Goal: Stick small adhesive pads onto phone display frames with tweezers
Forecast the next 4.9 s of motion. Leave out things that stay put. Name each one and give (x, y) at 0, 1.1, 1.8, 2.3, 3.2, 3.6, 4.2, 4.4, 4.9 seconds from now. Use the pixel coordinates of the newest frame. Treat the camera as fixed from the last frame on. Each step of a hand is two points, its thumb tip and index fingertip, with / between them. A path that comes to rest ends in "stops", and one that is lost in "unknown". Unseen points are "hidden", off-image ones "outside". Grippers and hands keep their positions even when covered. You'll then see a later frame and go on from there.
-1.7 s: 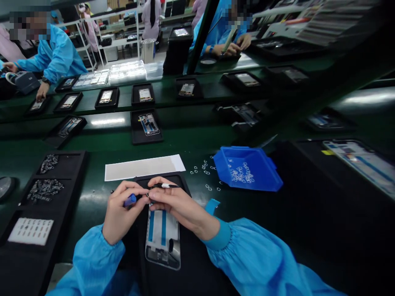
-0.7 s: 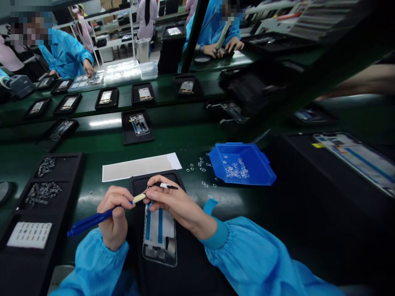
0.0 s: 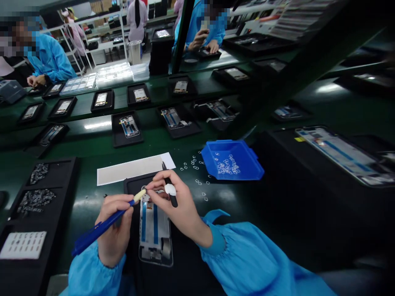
blue pen-shaped tool with cream tip: (110, 222) (123, 195) (143, 191) (152, 193) (155, 210) (161, 162) (158, 170) (159, 170) (143, 170)
black tweezers with white wrap: (169, 186) (169, 181) (172, 192) (173, 193) (184, 189) (191, 152) (182, 156) (183, 155) (188, 192)
left hand: (128, 204)/(128, 206) (138, 195)/(132, 189) (154, 193)/(156, 189) (160, 194)/(161, 190) (141, 202)/(152, 196) (154, 161)/(161, 162) (152, 166)/(164, 167) (152, 166)/(164, 168) (150, 172)/(146, 177)
right hand: (148, 189)/(155, 182) (168, 187)/(159, 184) (167, 193)/(162, 189) (168, 192)/(162, 189) (176, 179)/(169, 175) (179, 149)/(178, 152) (172, 157)/(175, 160) (175, 153)/(178, 157) (169, 188)/(172, 197)

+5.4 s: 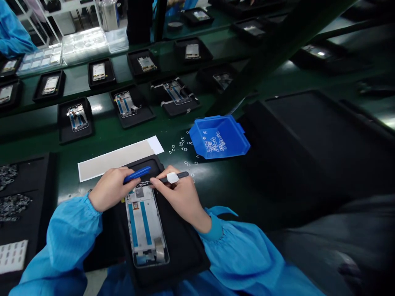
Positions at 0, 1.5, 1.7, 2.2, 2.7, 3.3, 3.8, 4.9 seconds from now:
blue pen-shaped tool with cream tip: (138, 173) (99, 211) hidden hidden hidden (111, 134) (132, 154) (148, 157)
black tweezers with white wrap: (169, 178) (191, 187) (191, 202) (180, 186) (177, 185) (176, 144) (174, 140) (168, 140)
black tray with yellow-tabbed phone frame: (146, 224) (146, 224) (143, 222) hidden hidden outside stops
left hand: (139, 178)/(135, 183) (110, 211)/(110, 197) (116, 255)/(117, 233) unknown
right hand: (151, 178)/(155, 185) (174, 182)/(175, 188) (177, 198)/(177, 204) (164, 180)/(163, 180) (161, 180)/(162, 181) (166, 142)/(165, 145) (162, 138)/(168, 142) (160, 142)/(163, 144)

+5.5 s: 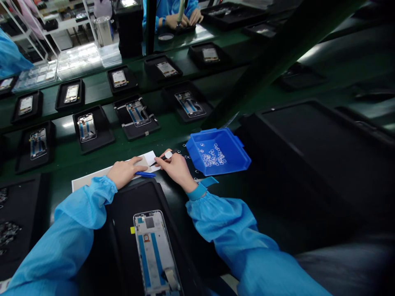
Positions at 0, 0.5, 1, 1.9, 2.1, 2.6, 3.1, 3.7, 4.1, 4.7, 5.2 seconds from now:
blue pen-shaped tool with cream tip: (145, 174) (127, 159) (147, 198) (153, 204) (154, 202) (112, 237) (32, 293) (1, 161) (23, 157) (111, 144) (105, 238)
black tweezers with white wrap: (164, 156) (181, 208) (180, 212) (182, 214) (179, 216) (206, 226) (190, 235) (183, 187) (173, 196) (195, 213) (208, 200)
black tray with yellow-tabbed phone frame: (156, 252) (156, 252) (156, 252) (156, 252) (156, 252) (156, 252) (98, 269) (6, 158) stops
white-taped black tray with phone frame: (137, 114) (137, 114) (137, 114) (137, 114) (137, 114) (137, 114) (137, 114) (137, 114) (137, 114) (99, 120) hidden
left hand: (138, 173)/(148, 169) (133, 168)/(134, 166) (149, 205)/(147, 210) (150, 209)/(147, 210) (150, 209)/(147, 211) (121, 234)/(120, 217) (39, 275)/(49, 248) (16, 159)/(12, 158) (25, 159)/(19, 156) (102, 145)/(105, 140) (100, 212)/(105, 199)
right hand: (155, 158)/(159, 161) (167, 201)/(175, 209) (165, 207)/(168, 218) (165, 210)/(170, 220) (163, 212)/(169, 222) (185, 217)/(188, 224) (187, 229)/(167, 215) (163, 177)/(162, 169) (156, 188)/(157, 180) (178, 204)/(175, 195) (191, 193)/(187, 182)

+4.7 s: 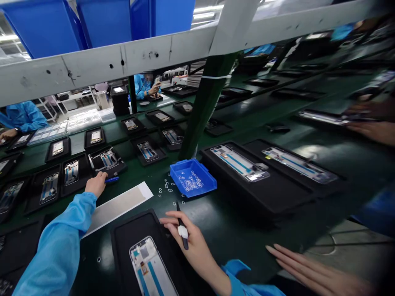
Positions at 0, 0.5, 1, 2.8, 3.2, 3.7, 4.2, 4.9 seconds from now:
blue pen-shaped tool with cream tip: (112, 179) (112, 254) hidden (87, 289) (94, 283) (101, 289) (103, 275) (88, 254)
black tweezers with white wrap: (182, 229) (188, 214) (166, 219) (146, 248) (154, 229) (157, 233) (157, 231) (190, 170)
white-taped black tray with phone frame: (106, 161) (126, 176) (155, 278) stops
left hand: (105, 181)/(107, 176) (108, 229)/(111, 220) unknown
right hand: (168, 221)/(166, 216) (174, 209)/(173, 203) (155, 216)/(156, 207) (132, 259)/(126, 244) (135, 241)/(138, 223) (138, 237)/(140, 223) (142, 235)/(142, 219) (181, 169)/(177, 161)

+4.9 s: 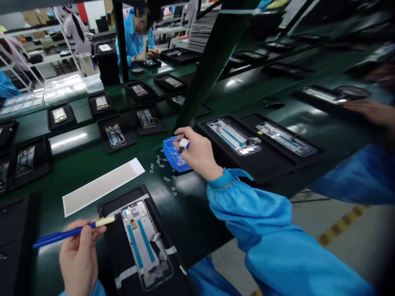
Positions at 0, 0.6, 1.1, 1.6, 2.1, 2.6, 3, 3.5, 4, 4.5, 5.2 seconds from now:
blue pen-shaped tool with cream tip: (74, 232) (35, 278) outside (64, 257) (102, 228) (111, 230) (121, 230) (70, 243) (140, 240) (135, 182) (134, 182)
black tweezers with white wrap: (183, 144) (120, 138) outside (157, 245) (148, 215) (149, 216) (149, 217) (149, 217) (154, 215) (150, 163) (148, 163)
black tray with phone frame and curled flex cable: (115, 135) (105, 137) (116, 245) (130, 256) (142, 264) stops
left hand: (88, 221)/(87, 221) (49, 264)/(50, 260) (18, 265)/(14, 269) (93, 236)/(91, 239) (119, 223)/(122, 222) (125, 224)/(128, 221) (130, 223)/(132, 223) (102, 225)/(110, 223) (119, 237)/(130, 224) (126, 180)/(137, 179) (123, 180)/(137, 180)
right hand: (173, 144)/(170, 134) (118, 147)/(116, 143) outside unknown

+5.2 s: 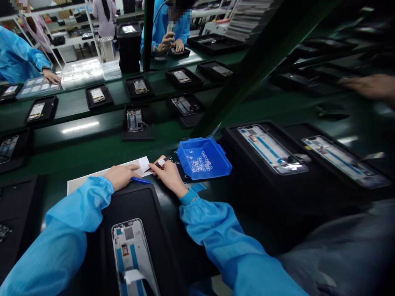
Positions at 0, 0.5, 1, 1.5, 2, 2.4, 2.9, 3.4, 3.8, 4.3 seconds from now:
blue pen-shaped tool with cream tip: (139, 180) (139, 179) (124, 203) (129, 207) (130, 208) (131, 209) (137, 211) (138, 212) (100, 227) hidden
black tweezers with white wrap: (158, 163) (168, 161) (164, 216) (158, 218) (157, 218) (157, 218) (157, 218) (154, 221) (176, 221) (176, 208)
left hand: (129, 177)/(143, 179) (129, 178)/(142, 179) (128, 209)/(126, 215) (129, 215)/(125, 220) (129, 216)/(125, 220) (128, 217)/(124, 222) (127, 217)/(126, 219) (127, 217)/(127, 217) (107, 229)/(110, 215) unknown
right hand: (149, 165)/(153, 168) (156, 158)/(161, 163) (144, 216)/(154, 223) (140, 216)/(147, 226) (140, 215)/(146, 224) (141, 215)/(146, 223) (141, 215)/(149, 226) (139, 218)/(152, 231) (163, 214)/(167, 222) (169, 202)/(152, 196)

